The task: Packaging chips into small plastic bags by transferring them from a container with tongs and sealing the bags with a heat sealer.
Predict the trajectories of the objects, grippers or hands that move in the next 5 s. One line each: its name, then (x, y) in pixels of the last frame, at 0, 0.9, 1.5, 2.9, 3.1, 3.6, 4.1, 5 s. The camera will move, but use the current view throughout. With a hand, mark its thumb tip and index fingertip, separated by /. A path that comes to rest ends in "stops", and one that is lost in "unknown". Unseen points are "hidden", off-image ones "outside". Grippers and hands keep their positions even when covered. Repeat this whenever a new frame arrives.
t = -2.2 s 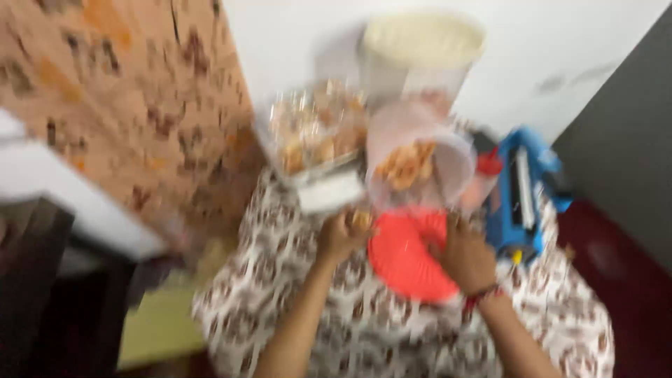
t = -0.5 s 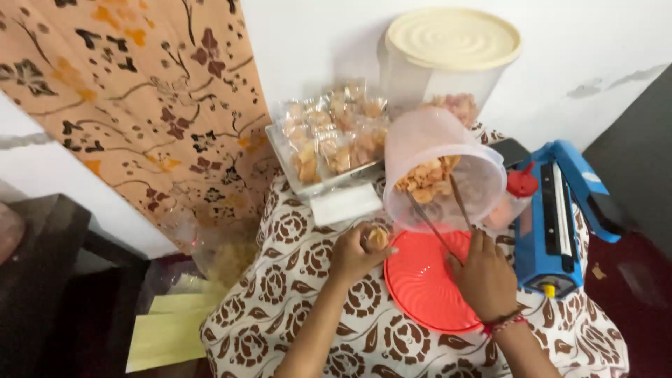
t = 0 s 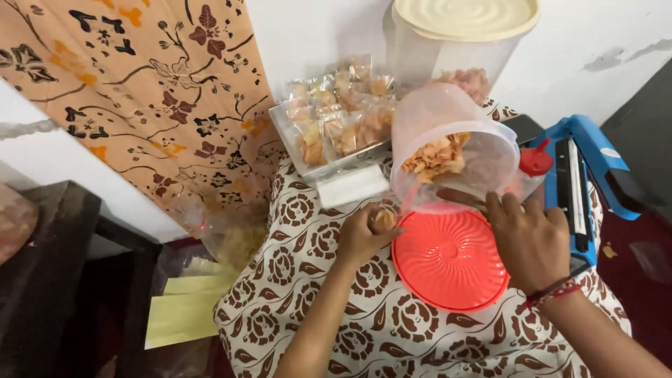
metal tongs: (478, 204) (474, 182) (481, 188) (489, 184) (485, 188) (500, 182) (482, 187) (456, 183)
right hand: (514, 200)/(503, 206) (530, 194)/(504, 187) (511, 190)/(513, 204) (553, 199)/(524, 189) (542, 198)/(515, 192) (553, 186)/(533, 183) (505, 191)/(512, 192) (501, 189)/(486, 186)

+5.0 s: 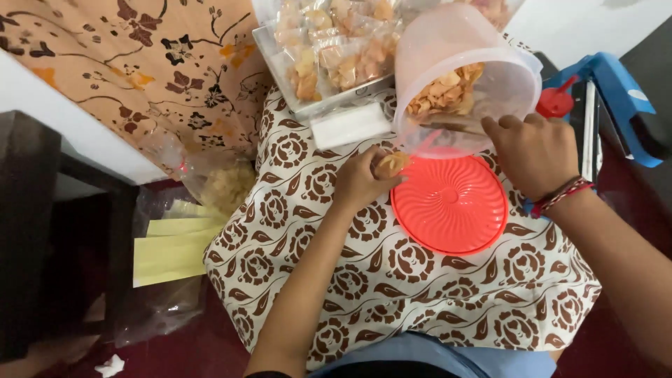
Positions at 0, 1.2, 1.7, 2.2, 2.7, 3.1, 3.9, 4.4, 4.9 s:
metal tongs: (467, 125) (525, 125) (535, 116) (513, 124) (473, 120) (503, 131) (509, 121) (511, 117) (495, 132)
small clear plastic bag of chips: (390, 165) (390, 166) (394, 162) (391, 166) (390, 164) (392, 162) (392, 161) (379, 159) (380, 147)
left hand: (408, 179)/(391, 162) (406, 177)/(389, 167) (408, 178)/(390, 167) (410, 180)/(389, 171) (410, 179)/(391, 165) (404, 177)/(389, 159) (404, 177)/(387, 162) (399, 177)/(383, 164) (387, 157)/(374, 161)
right hand: (516, 134)/(500, 129) (575, 137)/(551, 129) (584, 132)/(558, 121) (550, 137)/(542, 124) (509, 128)/(504, 130) (525, 147)/(526, 125) (590, 141)/(559, 122) (566, 150)/(557, 117) (508, 176)/(533, 141)

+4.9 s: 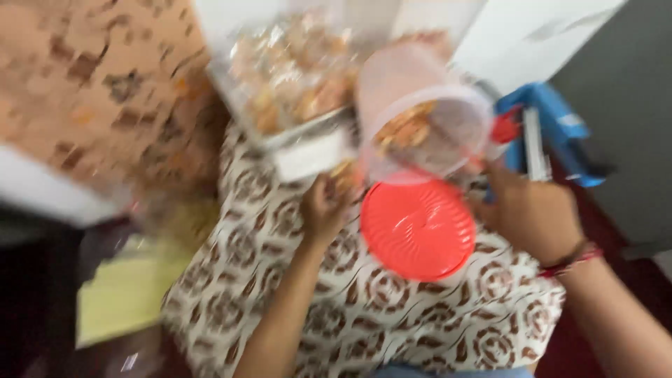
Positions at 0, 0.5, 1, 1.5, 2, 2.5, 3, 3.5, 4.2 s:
metal tongs: (452, 163) (435, 175) (431, 169) (451, 156) (433, 171) (481, 208) stops
small clear plastic bag of chips: (343, 180) (340, 177) (337, 184) (343, 189) (341, 191) (396, 233) (414, 264) (421, 285) (416, 277)
left hand: (351, 190)/(338, 193) (349, 189)/(339, 173) (356, 190)/(338, 173) (358, 191)/(346, 184) (350, 189)/(346, 182) (411, 241)/(405, 224) (403, 233)/(414, 226) (394, 246)/(413, 235) (414, 243)/(410, 228)
right hand: (467, 200)/(485, 167) (455, 191)/(460, 163) (445, 189)/(448, 170) (444, 186)/(462, 165) (415, 206)/(449, 177) (420, 215)/(416, 206) (438, 233)/(429, 223) (449, 241)/(437, 232) (434, 246)/(431, 239)

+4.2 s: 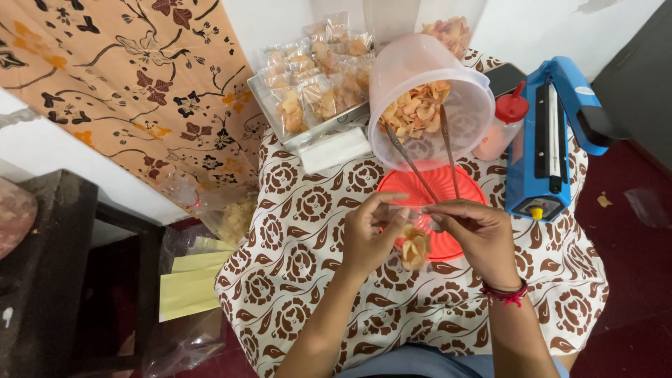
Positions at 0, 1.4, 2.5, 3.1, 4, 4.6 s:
small clear plastic bag of chips: (415, 245) (426, 244) (421, 237) (476, 217) (624, 151) (622, 142)
blue heat sealer: (544, 142) (544, 142) (544, 142) (544, 142) (544, 142) (561, 132)
left hand: (409, 212)/(409, 201) (408, 215)/(407, 210) (406, 210)/(407, 206) (393, 185)/(407, 179) (553, 139)/(617, 112) (542, 176)/(603, 142)
right hand: (432, 217)/(429, 209) (438, 211)/(436, 210) (448, 209)/(440, 204) (494, 235)/(487, 217) (620, 133)/(614, 135) (617, 128)/(612, 134)

